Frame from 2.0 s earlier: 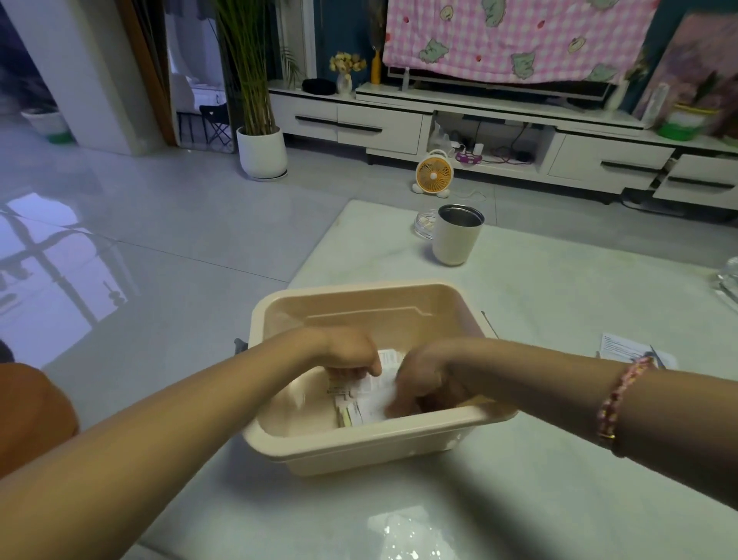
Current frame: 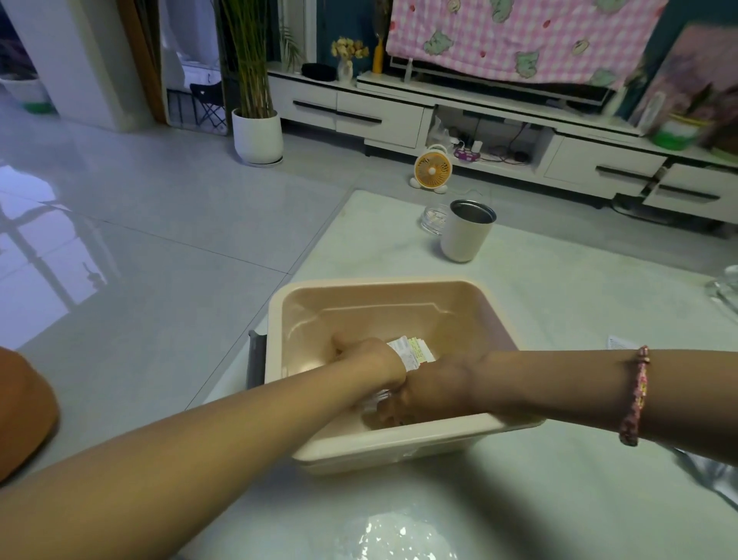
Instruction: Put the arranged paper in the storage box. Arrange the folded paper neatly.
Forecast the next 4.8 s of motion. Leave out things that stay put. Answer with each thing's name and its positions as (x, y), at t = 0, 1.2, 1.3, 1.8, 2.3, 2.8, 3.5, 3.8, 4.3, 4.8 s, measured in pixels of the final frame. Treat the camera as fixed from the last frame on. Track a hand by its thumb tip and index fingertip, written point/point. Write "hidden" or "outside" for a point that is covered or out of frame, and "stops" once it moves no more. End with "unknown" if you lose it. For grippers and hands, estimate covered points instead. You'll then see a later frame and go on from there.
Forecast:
beige plastic storage box: (394, 372) (394, 372) (394, 372) (422, 369) (399, 326) (398, 315) stops
bundle of medicine packets and papers: (404, 367) (436, 361) (436, 361) (484, 345) stops
stack of folded white leaflets: hidden hidden hidden (677, 395) (677, 395) (677, 395) (666, 376) (574, 435) (568, 496) (584, 479)
right hand: (383, 415)/(386, 412) (425, 427)/(383, 398) (429, 417)/(379, 388) (447, 331)/(437, 344) (513, 296)/(497, 305) (643, 434)/(646, 416) (623, 387)/(634, 387) (589, 440)/(567, 413) (558, 465)/(572, 434) (601, 454)/(590, 457)

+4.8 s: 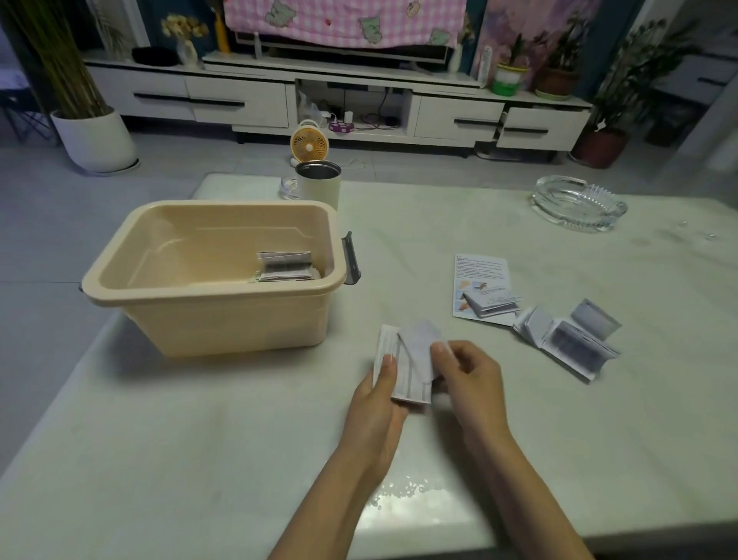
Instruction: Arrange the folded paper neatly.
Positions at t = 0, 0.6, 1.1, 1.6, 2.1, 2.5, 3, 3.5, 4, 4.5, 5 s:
stack of folded white leaflets: (405, 364) (412, 374) (401, 364) (413, 372) (456, 390) (447, 378) (445, 375) (443, 382) (441, 382) (443, 386) (435, 383)
small bunch of folded white leaflets: (491, 303) (484, 296) (438, 342) hidden hidden hidden hidden hidden hidden hidden hidden
folded leaflet with dense gray print: (579, 349) (579, 349) (579, 349) (579, 349) (583, 349) (502, 376) (473, 389) (509, 377) (495, 370) hidden hidden
small folded white leaflet: (532, 324) (532, 324) (532, 324) (532, 324) (532, 324) (532, 324) (532, 324) (532, 324) (532, 324) (532, 324) (503, 334)
left hand: (391, 355)/(413, 347) (399, 362)/(407, 350) (386, 364)/(401, 348) (395, 362)/(408, 360) (445, 377)/(447, 375) (438, 367)/(441, 361) (443, 378)/(453, 380) (427, 374)/(439, 358) (426, 373)/(439, 355) (437, 373)/(439, 370) (420, 370)/(429, 364)
right hand: (437, 345)/(430, 351) (486, 314)/(493, 296) (438, 330)/(433, 326) (435, 374)/(437, 344) (573, 352)/(592, 327) (498, 370)/(505, 349) (438, 391)/(439, 388) (501, 367)/(497, 361) (484, 358)/(492, 343) (524, 349)/(517, 351) (509, 328)/(512, 358)

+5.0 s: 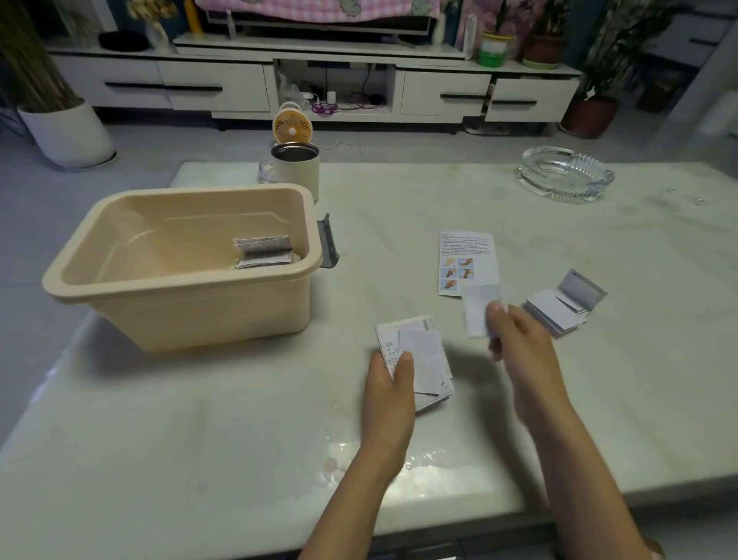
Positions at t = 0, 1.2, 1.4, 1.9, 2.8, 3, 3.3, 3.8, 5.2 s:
stack of folded white leaflets: (416, 363) (421, 359) (420, 360) (404, 351) (398, 353) (405, 359) (407, 361) (403, 357) (391, 347)
small folded gray leaflet: (581, 291) (581, 291) (578, 295) (511, 314) (410, 355) hidden hidden hidden hidden
folded white paper: (553, 312) (553, 312) (553, 312) (553, 312) (553, 312) (553, 312) (548, 308) (506, 316) hidden
large illustrated instruction leaflet: (468, 262) (468, 262) (468, 262) (468, 262) (468, 262) (468, 262) (468, 262) (468, 262) (446, 289)
left hand: (405, 350)/(413, 344) (420, 355)/(424, 350) (419, 355)/(422, 350) (404, 345)/(405, 345) (405, 336)/(404, 347) (402, 346)/(406, 350) (402, 345)/(408, 349) (395, 342)/(403, 349) (391, 339)/(388, 324)
right hand: (491, 304)/(495, 333) (563, 299)/(613, 282) (582, 295)/(586, 297) (533, 307)/(538, 312) (416, 350)/(422, 346) (446, 337)/(442, 334) (541, 315)/(577, 306) (510, 315)/(514, 305) (471, 309)/(459, 316)

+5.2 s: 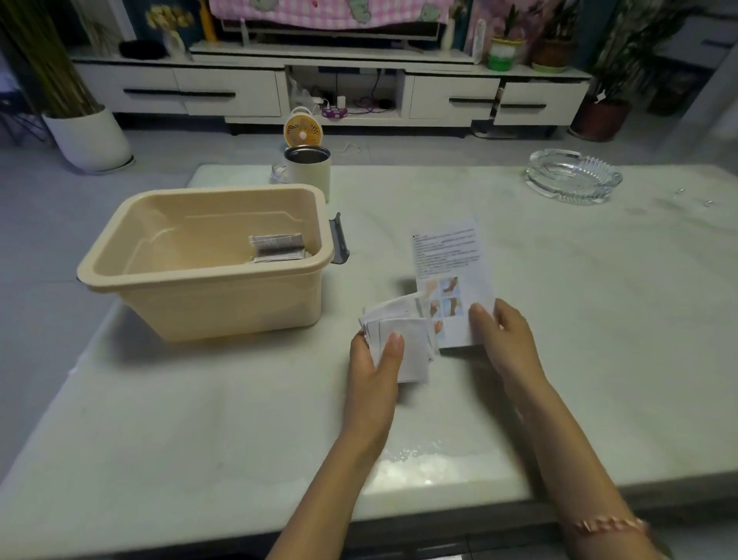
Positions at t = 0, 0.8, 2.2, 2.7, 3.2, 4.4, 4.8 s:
stack of folded white leaflets: (399, 338) (382, 365) (314, 414) (331, 398) (332, 408) (303, 404) (292, 388)
large illustrated instruction leaflet: (453, 284) (395, 320) (267, 420) (262, 424) (247, 419) (254, 468) (254, 468)
left hand: (399, 330)/(396, 317) (400, 362)/(361, 323) (303, 425)/(319, 454) (320, 385)/(329, 371) (318, 387)/(295, 404) (308, 400)/(274, 361) (298, 405)/(277, 366)
right hand: (477, 304)/(466, 311) (406, 376)/(400, 329) (312, 358)/(323, 386) (345, 375)/(331, 365) (343, 386)/(353, 396) (318, 363)/(347, 332) (294, 404)/(294, 360)

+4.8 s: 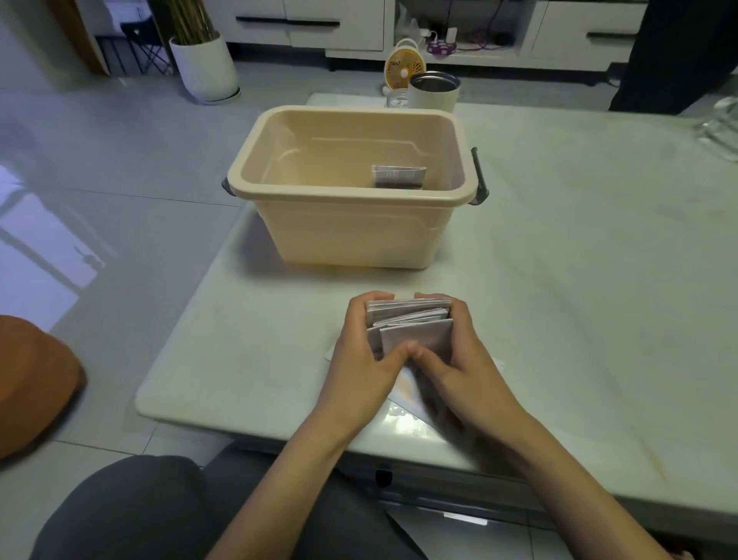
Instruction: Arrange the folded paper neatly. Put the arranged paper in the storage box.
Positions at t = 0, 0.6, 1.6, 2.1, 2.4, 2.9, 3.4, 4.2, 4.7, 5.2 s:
stack of folded white leaflets: (409, 327) (406, 330) (413, 341) (402, 355) (406, 371) (405, 379) (410, 315) (423, 332) (399, 303) (392, 101)
large illustrated instruction leaflet: (415, 389) (415, 389) (415, 389) (386, 386) (386, 400) (381, 416) (411, 365) (450, 312) (419, 266) (375, 75)
left hand: (412, 344)/(401, 301) (400, 334)/(396, 304) (410, 316)/(397, 301) (410, 356)/(393, 303) (412, 375)/(384, 316) (419, 381)/(390, 321) (407, 317)/(396, 287) (419, 342)/(408, 314) (411, 307)/(407, 287) (281, 105)/(291, 115)
right hand: (408, 343)/(413, 299) (402, 317)/(417, 303) (426, 319)/(424, 325) (431, 322)/(437, 334) (437, 335)/(442, 345) (430, 336)/(431, 344) (414, 322)/(406, 290) (405, 347)/(437, 325) (407, 307)/(406, 292) (394, 103)/(398, 107)

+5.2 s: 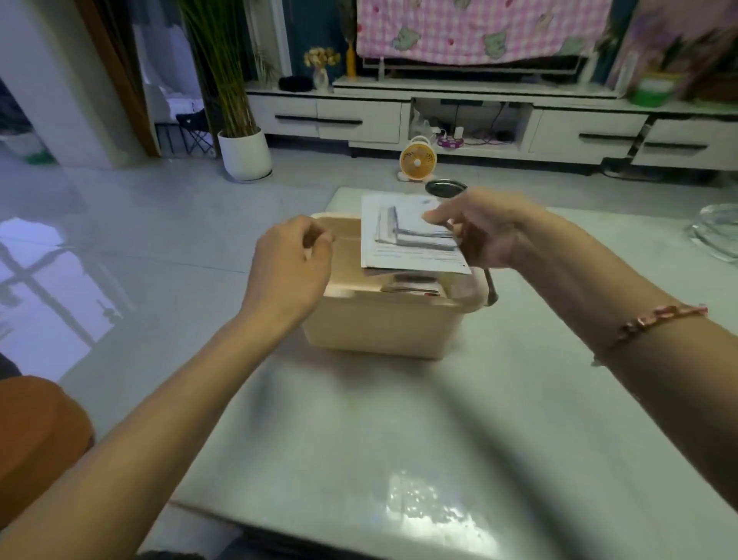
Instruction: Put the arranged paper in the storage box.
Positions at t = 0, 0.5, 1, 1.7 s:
stack of folded white leaflets: (415, 227) (357, 282) (357, 286) (373, 287)
large illustrated instruction leaflet: (409, 242) (353, 281) hidden hidden
left hand: (325, 229)/(331, 234) (320, 249)/(337, 246) (337, 262)/(346, 280) (388, 282)/(359, 275)
right hand: (416, 226)/(418, 226) (371, 292)/(369, 290) (360, 291)/(367, 300) (429, 248)/(439, 228)

